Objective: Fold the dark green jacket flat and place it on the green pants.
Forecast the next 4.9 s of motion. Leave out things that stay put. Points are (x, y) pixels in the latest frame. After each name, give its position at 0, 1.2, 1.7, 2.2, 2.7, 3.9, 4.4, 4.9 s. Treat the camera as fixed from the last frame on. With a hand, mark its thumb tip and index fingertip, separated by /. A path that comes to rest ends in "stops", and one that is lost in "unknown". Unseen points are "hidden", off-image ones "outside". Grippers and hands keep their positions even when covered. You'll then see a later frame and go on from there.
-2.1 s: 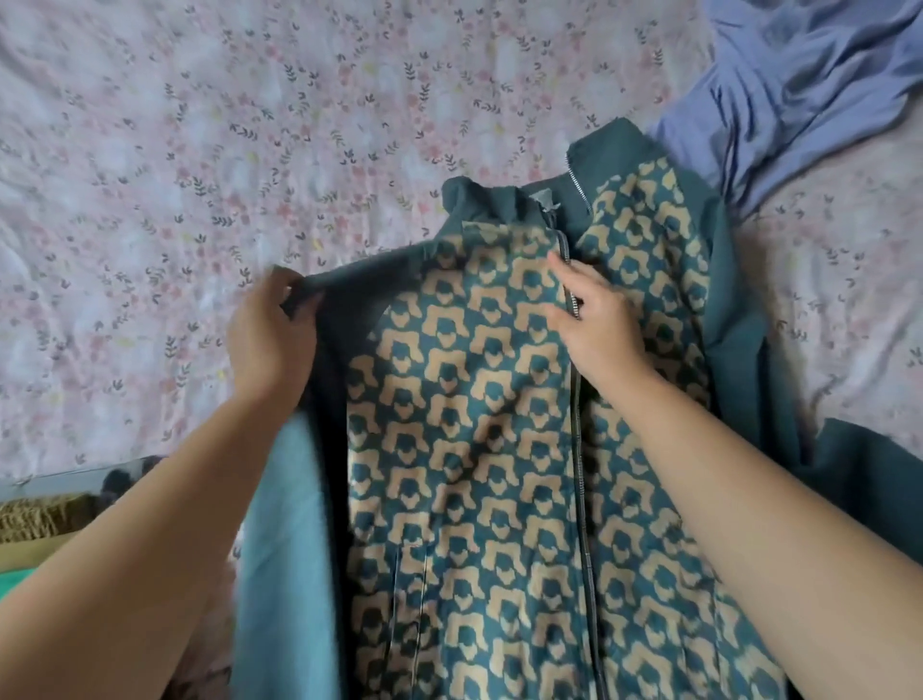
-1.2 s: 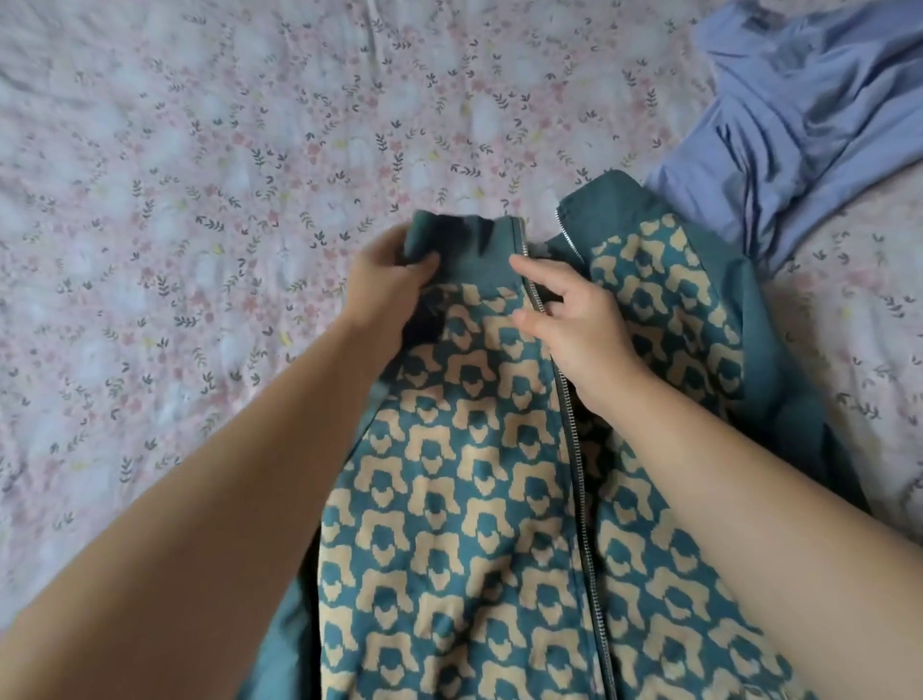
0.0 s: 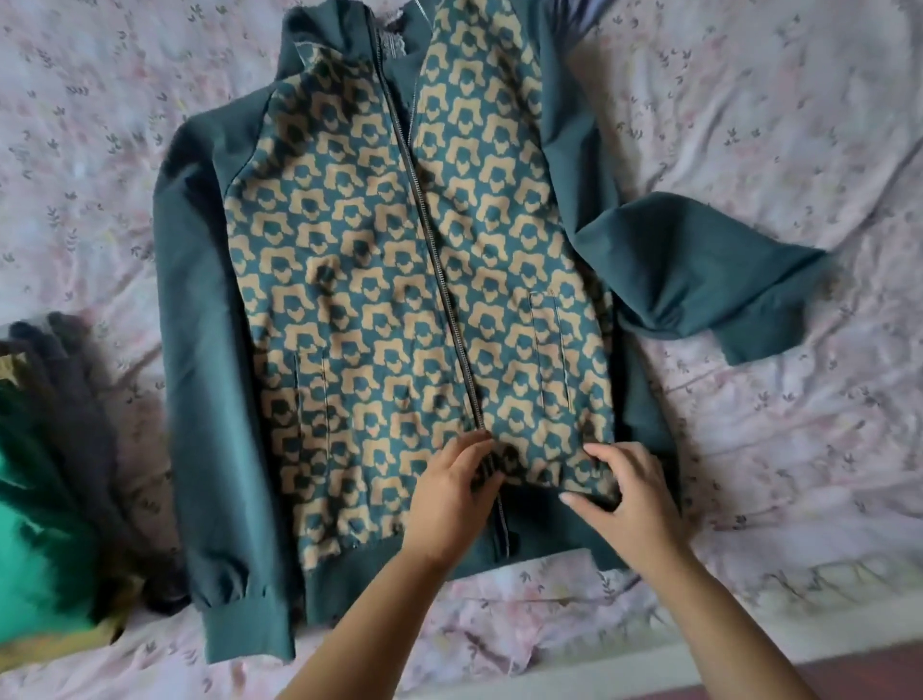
dark green patterned jacket: (430, 296) (470, 342) (506, 370) (438, 324) (441, 333) (455, 336) (451, 321) (451, 315)
left hand: (500, 473)/(493, 440) (549, 513)/(528, 484) (620, 481)/(634, 438) (447, 532)/(442, 539) (448, 526)/(447, 537) (466, 509)/(468, 520) (459, 488)/(459, 492) (449, 394)/(447, 393)
right hand: (566, 496)/(582, 450) (758, 519)/(763, 485) (737, 524)/(741, 490) (649, 533)/(689, 473) (705, 534)/(703, 509) (796, 548)/(766, 499) (745, 499)/(749, 516) (667, 343)/(672, 346)

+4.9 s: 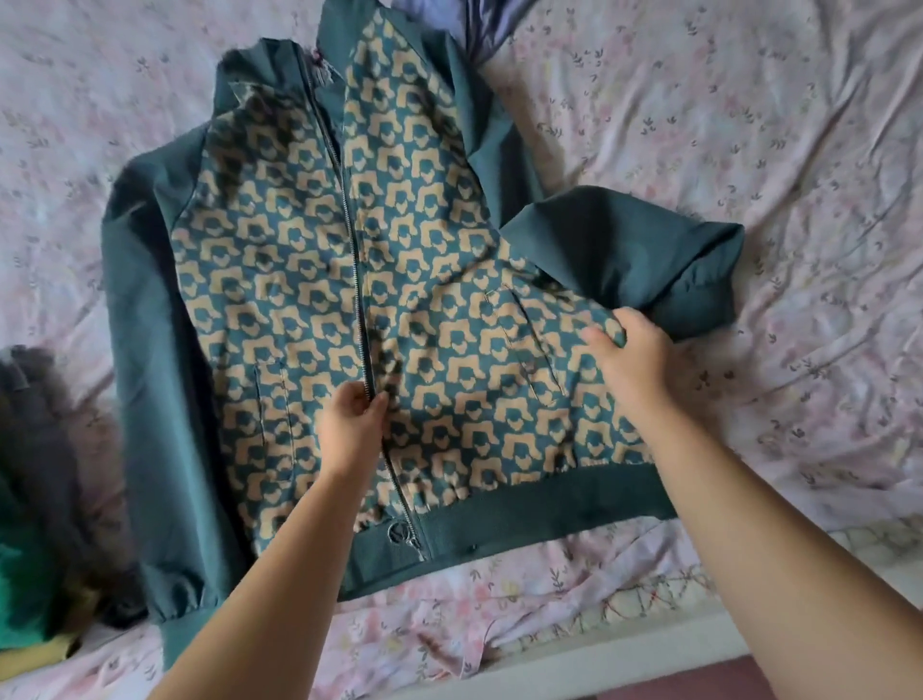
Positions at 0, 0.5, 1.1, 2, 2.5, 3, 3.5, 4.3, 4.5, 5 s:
dark green patterned jacket: (378, 318) (374, 291) (356, 247) (368, 275) (376, 274) (373, 311) (343, 339) (385, 304) (405, 289) (406, 284)
left hand: (385, 394)/(383, 393) (368, 244)/(370, 251) (333, 92)/(325, 26) (401, 177)/(389, 151) (572, 217)/(555, 208) (494, 180)/(487, 145) (276, 305)/(255, 258) (385, 206)/(357, 185) (385, 144)/(382, 136) (404, 169)/(409, 159)
right hand: (591, 328)/(599, 330) (473, 196)/(490, 159) (445, 137)/(442, 101) (511, 254)/(525, 201) (598, 205)/(601, 174) (602, 302)/(612, 294) (304, 459)/(294, 393) (545, 281)/(548, 287) (611, 261)/(607, 266) (616, 221)/(610, 225)

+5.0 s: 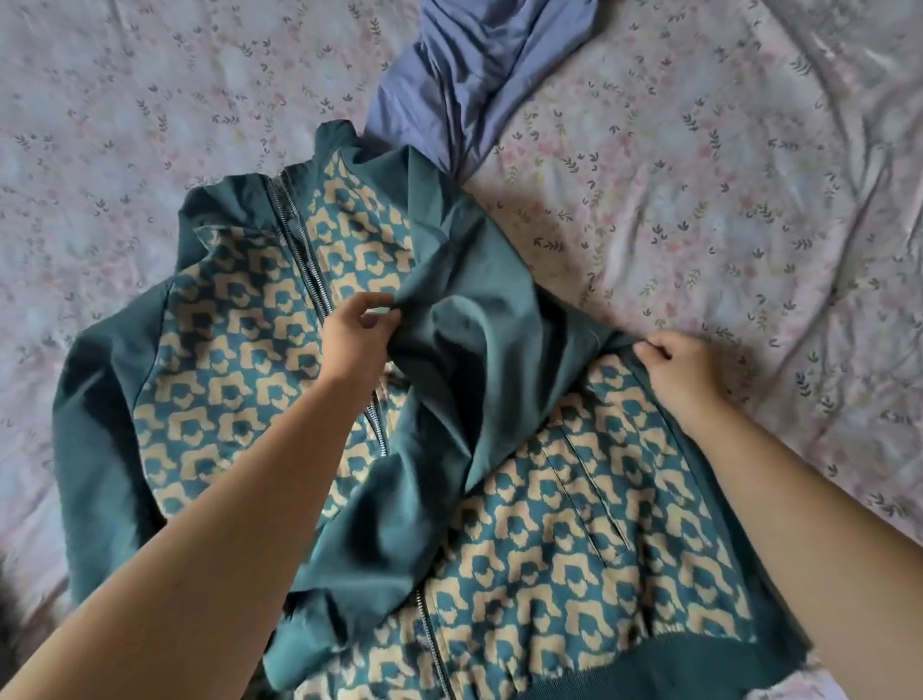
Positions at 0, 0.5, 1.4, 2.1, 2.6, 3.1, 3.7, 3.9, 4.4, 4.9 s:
dark green patterned jacket: (404, 440) (393, 434) (403, 395) (397, 406) (396, 465) (391, 492) (366, 519) (358, 529) (347, 547) (381, 485)
left hand: (392, 312)/(396, 304) (454, 235)/(427, 224) (445, 180)/(439, 177) (392, 238)/(373, 213) (415, 524)/(399, 499) (297, 582)/(320, 584) (278, 689)/outside (230, 697)/outside outside (402, 483)/(358, 464)
right hand: (635, 344)/(628, 347) (574, 349)/(567, 388) (570, 319)/(559, 320) (562, 357)/(582, 322) (461, 481)/(456, 483) (429, 568)/(436, 559) (400, 603)/(400, 602) (416, 628)/(406, 619) outside/(395, 683) (516, 460)/(552, 429)

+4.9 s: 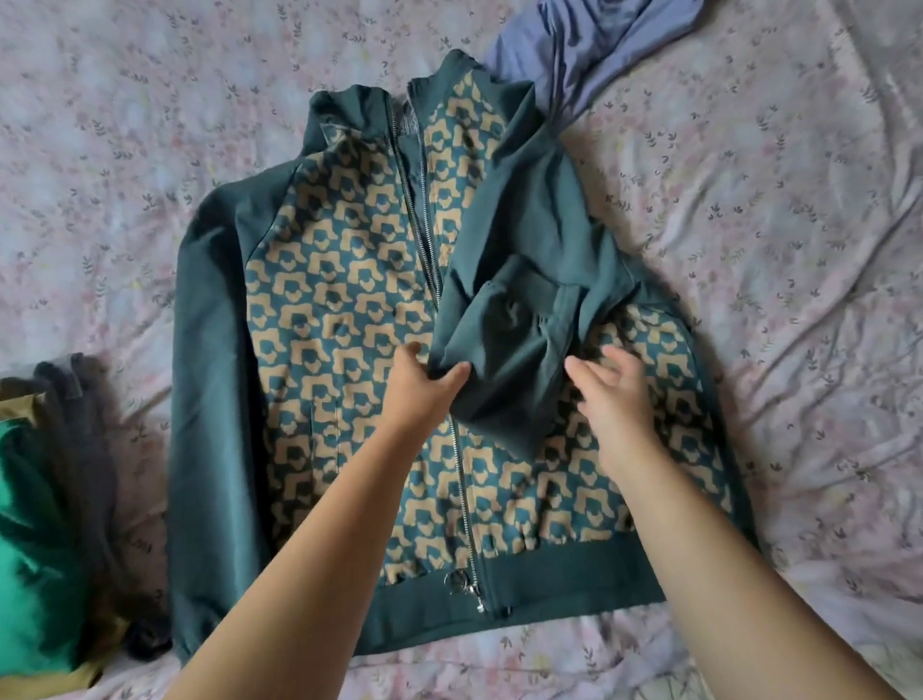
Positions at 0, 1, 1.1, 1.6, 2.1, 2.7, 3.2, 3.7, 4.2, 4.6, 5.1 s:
dark green patterned jacket: (450, 361) (431, 370) (429, 367) (408, 357) (356, 433) (466, 391) (448, 368) (474, 354) (449, 358) (437, 361) (460, 372)
left hand: (472, 358)/(429, 345) (380, 405)/(376, 378) (328, 440)/(321, 419) (203, 555)/(199, 553) (223, 532)/(227, 501) (323, 441)/(319, 423) (335, 371)/(330, 351) (387, 337)/(380, 330) (268, 376)/(265, 381) (259, 361)/(269, 352) (301, 399)/(306, 406)
right hand: (570, 357)/(599, 346) (475, 412)/(483, 363) (461, 440)/(460, 407) (248, 559)/(254, 510) (315, 538)/(291, 537) (510, 431)/(506, 395) (398, 325)/(395, 322) (539, 268)/(529, 259) (500, 289)/(497, 285) (409, 312)/(399, 288) (542, 468)/(554, 453)

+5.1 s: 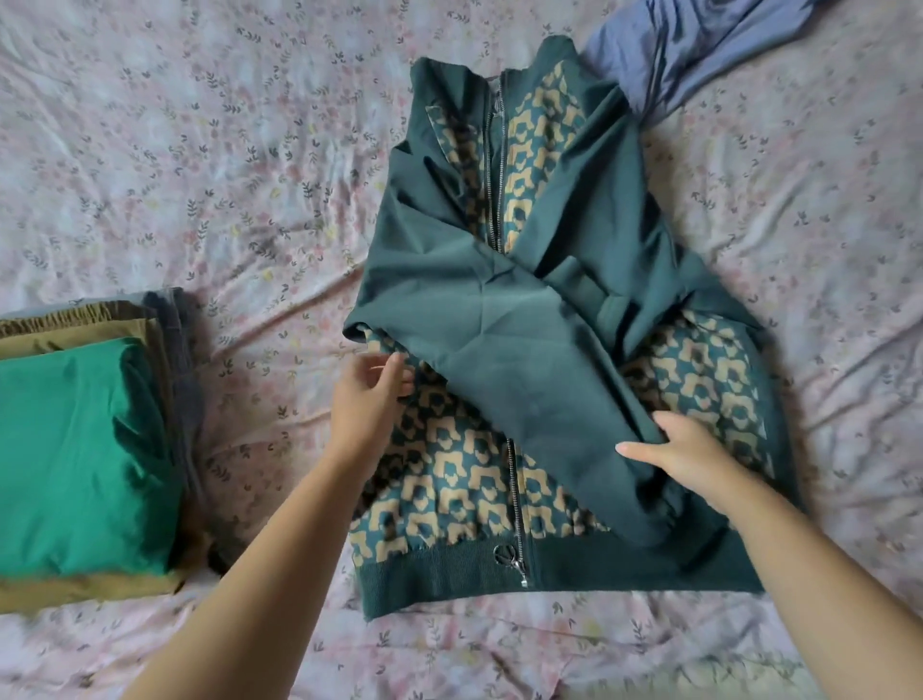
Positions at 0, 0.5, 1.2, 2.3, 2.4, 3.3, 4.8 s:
dark green patterned jacket: (537, 346) (580, 374) (582, 371) (557, 341) (554, 344) (549, 345) (528, 250)
left hand: (396, 350)/(399, 357) (538, 400)/(499, 348) (505, 402)/(504, 385) (420, 306)/(414, 305) (410, 338)/(374, 329) (326, 478)/(320, 471) (429, 126)/(432, 119)
right hand: (612, 446)/(622, 434) (728, 538)/(730, 530) (688, 406)/(692, 401) (601, 350)/(633, 334) (599, 362)/(635, 356) (585, 449)/(586, 445) (551, 92)/(568, 74)

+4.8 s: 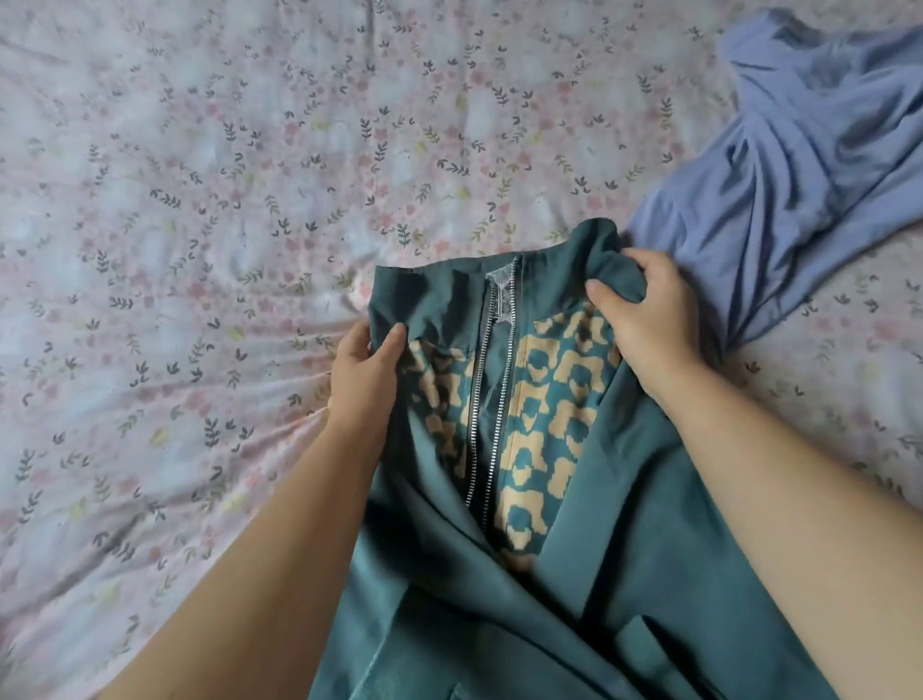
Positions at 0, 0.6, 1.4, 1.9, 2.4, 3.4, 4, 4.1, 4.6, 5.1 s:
dark green patterned jacket: (555, 534) outside outside outside outside outside outside outside outside outside
left hand: (401, 324)/(406, 314) (300, 413)/(320, 403) outside outside outside (414, 662)/(401, 606) outside/(249, 648) outside/(165, 687) outside outside
right hand: (590, 277)/(615, 248) (743, 441)/(776, 404) outside outside outside (641, 692)/(651, 590) outside outside outside outside

